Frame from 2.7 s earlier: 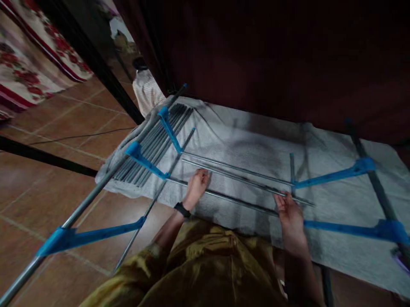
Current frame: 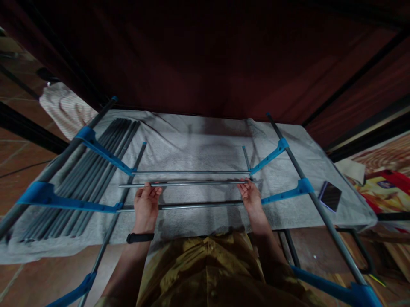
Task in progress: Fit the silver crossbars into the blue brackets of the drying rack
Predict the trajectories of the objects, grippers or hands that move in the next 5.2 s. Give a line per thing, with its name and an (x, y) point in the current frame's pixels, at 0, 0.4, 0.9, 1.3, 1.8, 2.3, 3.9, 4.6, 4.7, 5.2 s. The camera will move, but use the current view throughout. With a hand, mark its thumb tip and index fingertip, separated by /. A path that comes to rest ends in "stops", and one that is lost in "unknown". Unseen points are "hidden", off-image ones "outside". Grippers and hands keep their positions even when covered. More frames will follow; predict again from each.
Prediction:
silver metal crossbar: (191, 183) (189, 184) (191, 179) (190, 177) (187, 174) (194, 172) (195, 166) stops
left hand: (151, 182)/(148, 189) (148, 181)/(148, 188) (146, 183)/(148, 185) (146, 179)/(147, 183) (143, 174)/(145, 177) (141, 168)/(143, 172) (144, 157)/(134, 159) (119, 169)/(118, 171) (108, 168)/(106, 168) (113, 157)/(115, 157)
right hand: (248, 180)/(248, 181) (247, 179)/(248, 182) (247, 168)/(248, 171) (246, 165)/(247, 169) (247, 166)/(248, 168) (253, 172)/(264, 167) (251, 176)/(267, 167) (194, 171)/(185, 166) (194, 171)/(185, 167) (198, 170)/(187, 166)

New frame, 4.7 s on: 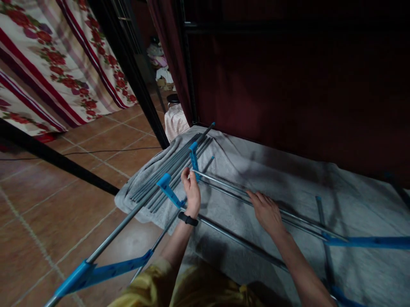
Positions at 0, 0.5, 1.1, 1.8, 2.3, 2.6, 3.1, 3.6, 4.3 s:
silver metal crossbar: (260, 199) (262, 198) (261, 196) (262, 197) (263, 201) (265, 202) (266, 203) (267, 204) (271, 207)
left hand: (193, 172)/(191, 170) (198, 164)/(198, 164) (195, 164)/(195, 164) (195, 164)/(195, 163) (195, 163)/(195, 163) (195, 163)/(196, 164) (194, 163)/(197, 164) stops
right hand: (255, 202)/(246, 193) (258, 202)/(248, 192) (258, 200)/(248, 191) (257, 201)/(247, 191) (255, 203)/(246, 194) (252, 200)/(245, 193) (251, 199)/(244, 193) (256, 202)/(254, 193) (269, 205)/(264, 204)

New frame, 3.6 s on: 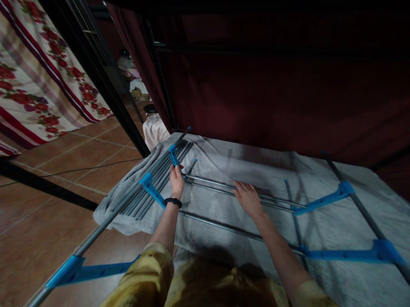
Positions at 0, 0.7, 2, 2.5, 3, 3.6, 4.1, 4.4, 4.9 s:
silver metal crossbar: hidden hidden hidden hidden hidden (244, 142) (227, 203) (226, 215) (225, 212)
right hand: (235, 191)/(234, 184) (246, 192)/(244, 193) (255, 225)/(248, 216) (254, 224)/(247, 216) (254, 224)/(245, 215) (255, 223)/(247, 215) (264, 211)/(261, 206) (272, 208)/(271, 205) (278, 215)/(277, 213)

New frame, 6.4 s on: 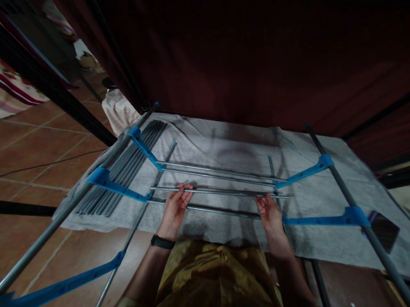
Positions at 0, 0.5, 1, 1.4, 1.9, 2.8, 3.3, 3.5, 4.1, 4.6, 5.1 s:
silver metal crossbar: (222, 192) (212, 190) (212, 189) (206, 188) (207, 189) (218, 190) (216, 190) (215, 189) (210, 187) (190, 178) (174, 175)
left hand: (184, 189)/(182, 187) (178, 182)/(175, 185) (195, 187)/(191, 185) (191, 185)/(186, 190) (192, 185)/(189, 188) (180, 183)/(182, 186) (179, 182)/(182, 186) (185, 182)/(184, 183) (208, 189)/(204, 185) (192, 180)/(188, 174) (207, 185)/(202, 178)
right hand: (267, 195)/(268, 199) (269, 195)/(269, 195) (269, 195)/(269, 195) (275, 196)/(275, 195) (275, 197)/(276, 195) (272, 196)/(272, 196) (265, 196)/(267, 196) (265, 195)/(266, 196) (266, 195)/(267, 196) (265, 197)/(269, 196) (253, 196)/(255, 193)

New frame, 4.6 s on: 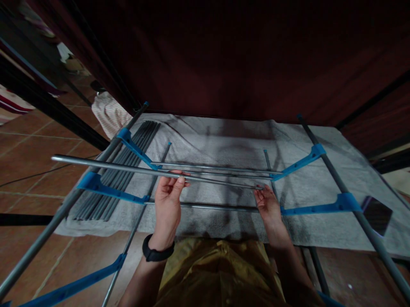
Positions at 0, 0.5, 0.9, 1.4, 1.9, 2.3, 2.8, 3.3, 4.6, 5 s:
silver metal crossbar: (184, 177) (169, 175) (161, 174) (154, 167) (147, 162) (148, 153) (170, 124) (259, 147) (223, 192) (222, 193)
left hand: (184, 179)/(181, 173) (200, 182)/(196, 176) (209, 186)/(204, 180) (213, 189)/(209, 184) (217, 197)/(215, 190) (215, 199)/(214, 194) (205, 197)/(205, 190) (184, 196)/(188, 192) (161, 204)/(169, 199) (162, 199)/(164, 195)
right hand: (262, 190)/(266, 189) (250, 190)/(251, 187) (239, 194)/(239, 189) (229, 199)/(228, 195) (221, 202)/(219, 198) (219, 202)/(217, 197) (228, 194)/(225, 193) (242, 186)/(240, 184) (268, 186)/(268, 184) (272, 190)/(277, 191)

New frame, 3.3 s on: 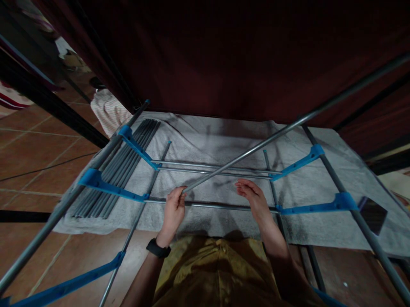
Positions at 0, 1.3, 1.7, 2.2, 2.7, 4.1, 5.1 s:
silver metal crossbar: (259, 147) (223, 191) (222, 192) (216, 191) (211, 191) (202, 189) (188, 189)
left hand: (184, 195)/(188, 191) (160, 202)/(169, 198) (162, 198)/(164, 194) (156, 196)/(153, 190) (147, 188)/(141, 185) (178, 186)/(175, 184) (203, 191)/(196, 186)
right hand: (242, 185)/(240, 183) (267, 185)/(267, 183) (271, 189)/(276, 190) (274, 191)/(282, 188) (274, 191)/(281, 189) (272, 192)/(278, 189) (268, 187)/(272, 189)

